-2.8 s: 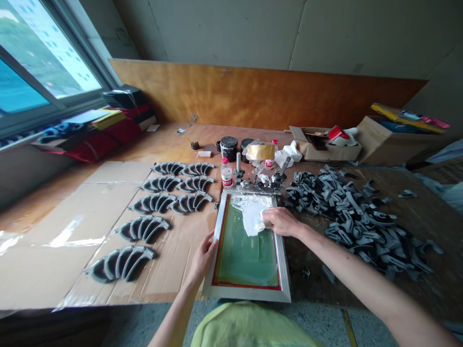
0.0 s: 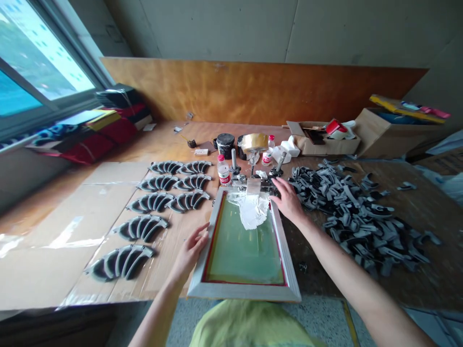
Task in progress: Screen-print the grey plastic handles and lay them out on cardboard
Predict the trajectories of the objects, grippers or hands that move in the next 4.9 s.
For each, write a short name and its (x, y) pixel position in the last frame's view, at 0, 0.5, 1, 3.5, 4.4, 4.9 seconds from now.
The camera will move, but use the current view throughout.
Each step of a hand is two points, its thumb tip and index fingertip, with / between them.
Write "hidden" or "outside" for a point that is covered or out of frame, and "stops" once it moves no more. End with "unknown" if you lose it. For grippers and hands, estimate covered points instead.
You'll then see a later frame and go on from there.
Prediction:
aluminium screen-printing frame with green mesh: (245, 243) (244, 242) (245, 242) (249, 227) (244, 242) (245, 244)
small ink-covered squeegee: (253, 187) (253, 218) (256, 224) (256, 179) (263, 216) (254, 202)
left hand: (208, 232)/(209, 225) (214, 239)/(213, 232) (214, 239)/(213, 233) (191, 212)/(204, 214) (212, 242)/(212, 235) (211, 241)/(211, 233)
right hand: (273, 196)/(270, 183) (264, 217)/(257, 220) (264, 220)/(258, 223) (279, 210)/(274, 207) (268, 219)/(263, 224) (256, 209)/(252, 201)

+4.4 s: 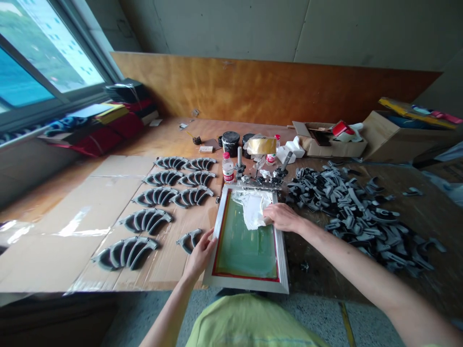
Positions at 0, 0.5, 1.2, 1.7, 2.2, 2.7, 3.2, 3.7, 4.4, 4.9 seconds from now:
aluminium screen-printing frame with green mesh: (247, 238) (249, 241) (259, 175) (259, 175) (259, 175) (262, 176) (249, 239) (248, 238) (249, 239) (258, 179)
small ink-covered squeegee: (266, 214) (258, 200) hidden hidden hidden hidden (262, 188) (260, 218) (259, 195) hidden
grey plastic handle: hidden hidden (261, 215) (175, 257) (183, 247) stops
grey plastic handle: hidden hidden hidden (335, 231) (304, 220) (257, 220) hidden hidden hidden (263, 217)
left hand: (216, 238)/(215, 231) (215, 236)/(214, 229) (219, 197)/(225, 199) (177, 250)/(185, 257) (187, 232)/(186, 246) (198, 171)/(207, 183) (217, 234)/(213, 224) (217, 235)/(215, 228) (217, 233)/(215, 227) (201, 173)/(210, 179)
right hand: (271, 218)/(266, 222) (260, 207)/(256, 199) (261, 222)/(261, 217) (327, 230)/(321, 230) (302, 225)/(299, 219) (258, 223)/(253, 220) (270, 193)/(268, 181) (270, 219)/(263, 223) (259, 202)/(254, 192) (272, 211)/(272, 204)

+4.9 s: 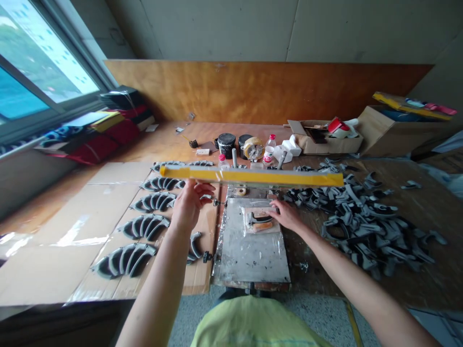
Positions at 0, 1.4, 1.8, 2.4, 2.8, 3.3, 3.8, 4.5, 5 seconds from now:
aluminium screen-printing frame with green mesh: (252, 180) (249, 177) (249, 227) (246, 239) (246, 239) (246, 242) (252, 177) (263, 178) (263, 178)
small ink-covered squeegee: hidden hidden (257, 179) (254, 213) (254, 212) (258, 183) hidden hidden hidden
grey plastic handle: (261, 218) hidden hidden (169, 263) stops
grey plastic handle: hidden (257, 219) hidden hidden hidden hidden (261, 218) (174, 269) (163, 282)
left hand: (194, 177)/(205, 182) (185, 187)/(196, 193) (193, 208)/(206, 211) (214, 237)/(212, 230) (213, 238)/(212, 231) (207, 228)/(209, 223) (201, 182)/(210, 187) (177, 265)/(185, 267) (161, 276)/(175, 280)
right hand: (270, 212)/(270, 205) (259, 222)/(253, 221) unknown

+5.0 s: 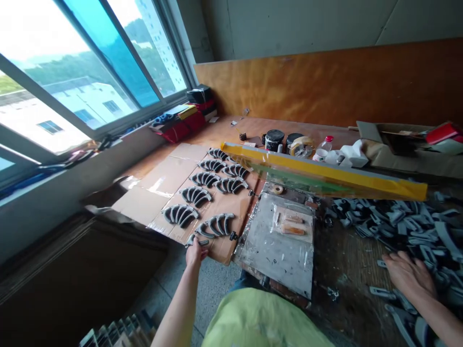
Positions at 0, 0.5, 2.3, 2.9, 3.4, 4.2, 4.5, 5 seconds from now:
aluminium screen-printing frame with green mesh: (307, 172) (307, 172) (307, 172) (307, 172) (307, 172) (280, 220) (271, 235) (270, 234)
small ink-covered squeegee: hidden hidden hidden hidden hidden (301, 180) (296, 190) (286, 208)
grey plastic handle: (228, 224) (228, 224) (236, 206) stops
grey plastic handle: (221, 225) (221, 225) (230, 205) (229, 201) hidden hidden (229, 202) (229, 202)
grey plastic handle: (213, 227) (213, 227) (223, 205) (223, 200) hidden hidden (223, 201) (223, 201)
grey plastic handle: (205, 230) (205, 230) (216, 206) (217, 200) hidden hidden (217, 202) (217, 202)
grey plastic handle: (198, 241) (199, 234) (209, 208) (210, 202) stops
grey plastic handle: hidden hidden (388, 240) (336, 246) (285, 221) hidden hidden hidden
left hand: (197, 236)/(205, 244) (205, 229)/(202, 233) (236, 210)/(226, 209) (234, 204)/(224, 201) (237, 181)/(238, 180) (237, 191)/(243, 196) (244, 219)/(243, 211) (244, 220)/(245, 215)
right hand: (395, 266)/(381, 263) (394, 269)/(380, 263) (386, 240)/(381, 239) (337, 254)/(330, 245) (292, 225)/(287, 222) unknown

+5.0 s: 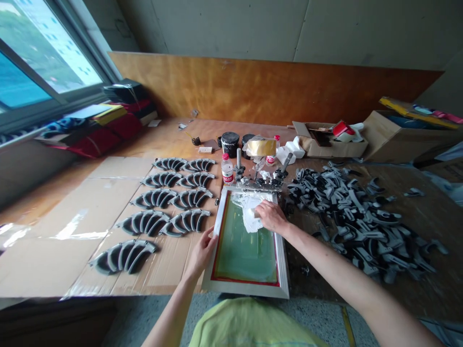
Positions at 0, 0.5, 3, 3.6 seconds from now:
aluminium screen-printing frame with green mesh: (247, 242) (247, 242) (251, 233) (247, 242)
small ink-covered squeegee: (256, 211) (256, 218) (260, 181) (257, 217)
left hand: (216, 235)/(216, 229) (217, 235)/(216, 229) (199, 213)/(210, 212) (216, 237)/(214, 231)
right hand: (262, 214)/(258, 215) (262, 219)/(256, 221) (286, 207)/(285, 202) (265, 218)/(260, 221)

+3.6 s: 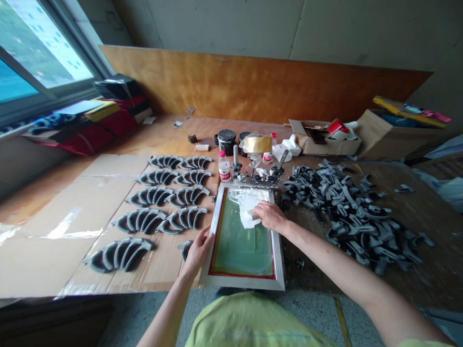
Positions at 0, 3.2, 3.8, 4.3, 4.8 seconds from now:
small ink-covered squeegee: (253, 213) (256, 179) (254, 214) (254, 219) (254, 181)
left hand: (213, 234)/(211, 228) (200, 207)/(209, 211) (213, 231)/(212, 225) (214, 231)/(212, 226) (201, 212)/(208, 210)
right hand: (262, 214)/(256, 217) (281, 209)/(273, 201) (261, 213)/(257, 215) (261, 219)/(254, 222) (264, 182)/(262, 167)

